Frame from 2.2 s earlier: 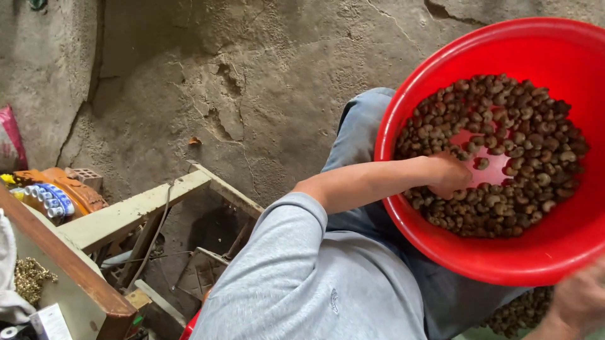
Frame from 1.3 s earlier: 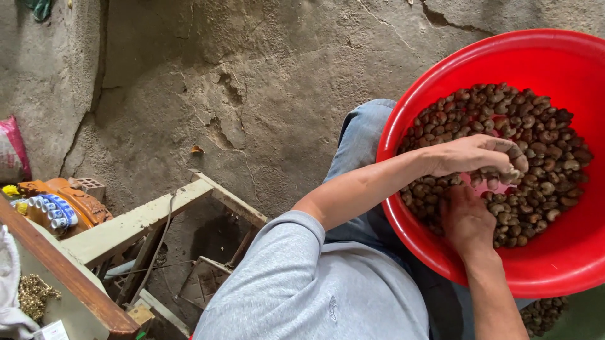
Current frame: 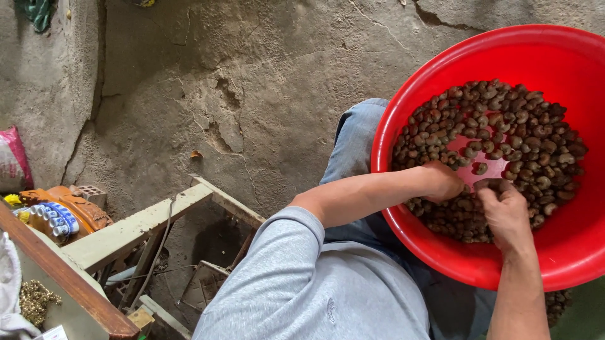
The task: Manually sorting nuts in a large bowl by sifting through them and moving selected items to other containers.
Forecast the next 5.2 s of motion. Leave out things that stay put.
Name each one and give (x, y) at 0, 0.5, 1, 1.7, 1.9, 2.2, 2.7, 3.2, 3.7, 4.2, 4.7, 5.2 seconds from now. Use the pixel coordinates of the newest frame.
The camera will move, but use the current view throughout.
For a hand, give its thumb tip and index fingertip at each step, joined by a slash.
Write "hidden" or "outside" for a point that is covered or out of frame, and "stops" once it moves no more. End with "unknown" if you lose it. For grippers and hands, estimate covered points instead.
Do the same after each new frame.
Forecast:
handful of raw cashew nuts: hidden hidden hidden (483, 178) (479, 176) (483, 163) (481, 162) (480, 161) (478, 168) (477, 174) (508, 188) outside
left hand: (436, 193)/(437, 193) (440, 182)/(440, 183) (438, 185)/(440, 186) (502, 186)/(503, 180) (499, 168)/(511, 173) (499, 167)/(479, 170) (425, 166)/(424, 162) (506, 149)/(504, 153) (447, 153)/(455, 134) (462, 156)/(464, 141) (520, 180)/(539, 169) (459, 128)/(479, 99)
right hand: (483, 190)/(477, 185) (446, 208)/(458, 193) (490, 182)/(480, 193) (433, 215)/(441, 207) (425, 218)/(433, 198) (428, 224)/(434, 208) (439, 217)/(452, 213) (473, 179)/(468, 176) (463, 176)/(459, 174) (535, 173)/(506, 171) (537, 169)/(507, 164) outside

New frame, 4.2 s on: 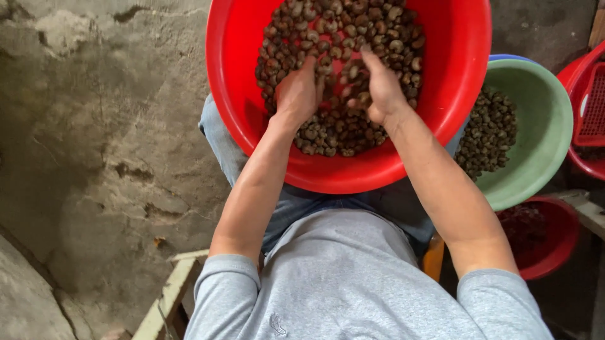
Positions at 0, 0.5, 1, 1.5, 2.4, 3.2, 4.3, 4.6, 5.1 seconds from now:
handful of raw cashew nuts: (338, 85) (351, 86) (497, 101) (471, 153) hidden hidden hidden hidden hidden
left hand: (320, 80)/(312, 66) (346, 75)/(349, 55) (305, 55)/(294, 20) (363, 51)/(365, 18) (318, 82)/(320, 62) (300, 53)/(303, 45) (294, 32)/(304, 12) (302, 40)/(289, 32) (317, 60)/(303, 55)
right hand: (368, 50)/(350, 67) (361, 49)/(339, 64) (527, 74)/(505, 76) (487, 140)/(479, 139) (504, 89)/(504, 78) (339, 82)/(345, 71) (335, 56)/(344, 50) (373, 31)/(353, 22) (330, 84)/(337, 69)

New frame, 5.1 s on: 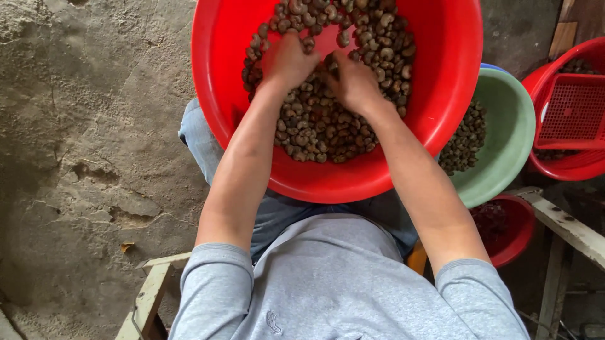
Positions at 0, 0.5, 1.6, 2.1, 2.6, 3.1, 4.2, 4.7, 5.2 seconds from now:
handful of raw cashew nuts: hidden hidden hidden hidden hidden (360, 69) (354, 93) (365, 71) (536, 115)
left hand: (315, 54)/(300, 50) (294, 18)/(293, 6) (283, 24)/(277, 29) (294, 44)/(282, 38) (298, 7)/(301, 14) (303, 52)/(295, 43) (324, 49)/(311, 47) (364, 43)/(362, 15) (401, 58)/(397, 21)
right hand: (327, 79)/(335, 64) (320, 61)/(322, 60) (341, 39)/(341, 39) (348, 36)/(344, 35) (327, 63)/(339, 62) (353, 43)/(351, 46) (353, 69)/(343, 75) (385, 31)/(361, 50) (576, 94)/(545, 91)

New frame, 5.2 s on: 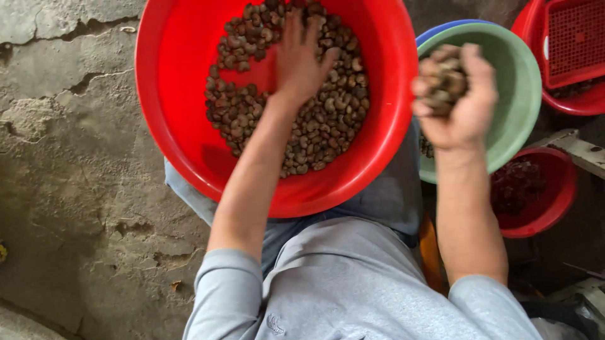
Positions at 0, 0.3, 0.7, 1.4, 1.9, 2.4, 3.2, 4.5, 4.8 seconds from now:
handful of raw cashew nuts: (443, 80) (474, 99) (436, 103) hidden hidden hidden hidden hidden hidden
left hand: (335, 50)/(317, 18) (337, 102)/(346, 75) (262, 71)/(251, 53) (232, 70)/(230, 65) (229, 66)/(233, 58) (276, 79)/(277, 56) (224, 58)/(230, 59) (230, 54)/(236, 62) (253, 88)/(246, 93)
right hand: (472, 49)/(443, 56) (502, 78)/(482, 76) (457, 86)/(471, 81) (294, 81)/(290, 72) (283, 89)/(280, 74) (302, 49)/(302, 46) (291, 56)/(285, 53) (274, 51)/(279, 58) (279, 35)/(279, 44)

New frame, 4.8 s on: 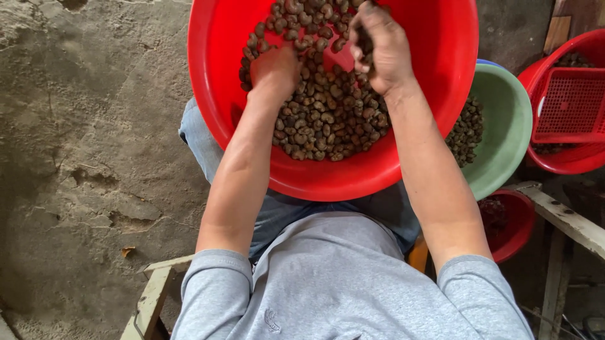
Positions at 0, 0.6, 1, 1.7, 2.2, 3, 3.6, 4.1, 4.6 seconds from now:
handful of raw cashew nuts: (365, 49) hidden hidden (365, 69) hidden hidden (356, 68) (359, 74) (342, 68)
left hand: (296, 63)/(286, 66) (309, 64)/(298, 71) (298, 15)/(322, 30) (303, 53)/(296, 47) (302, 35)/(292, 38) (310, 59)/(299, 61) (302, 60)/(298, 63) (310, 67)/(303, 70) (353, 58)/(346, 45)
right hand: (367, 12)/(357, 23) (334, 59)/(329, 42) (336, 64)/(344, 37) (363, 32)/(362, 51) (321, 65)/(337, 50) (327, 76)/(324, 72) (354, 36)/(346, 52) (366, 39)/(351, 55) (356, 47)/(332, 56)

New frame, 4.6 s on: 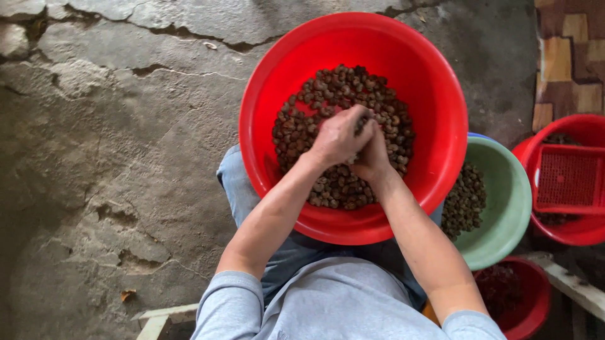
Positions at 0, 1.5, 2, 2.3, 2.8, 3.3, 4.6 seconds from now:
handful of raw cashew nuts: (361, 132) (475, 209) hidden hidden hidden hidden hidden
left hand: (372, 126)/(367, 115) (367, 129)/(368, 113) (358, 131)/(362, 122) (355, 131)/(356, 122) (341, 108)/(344, 106) (342, 129)/(351, 118) (337, 128)/(339, 118)
right hand: (373, 117)/(352, 121) (497, 205)/(483, 199) (496, 174)/(501, 169) (465, 141)/(462, 134) (359, 130)/(369, 125) (404, 112)/(398, 109) (370, 122)/(374, 121)

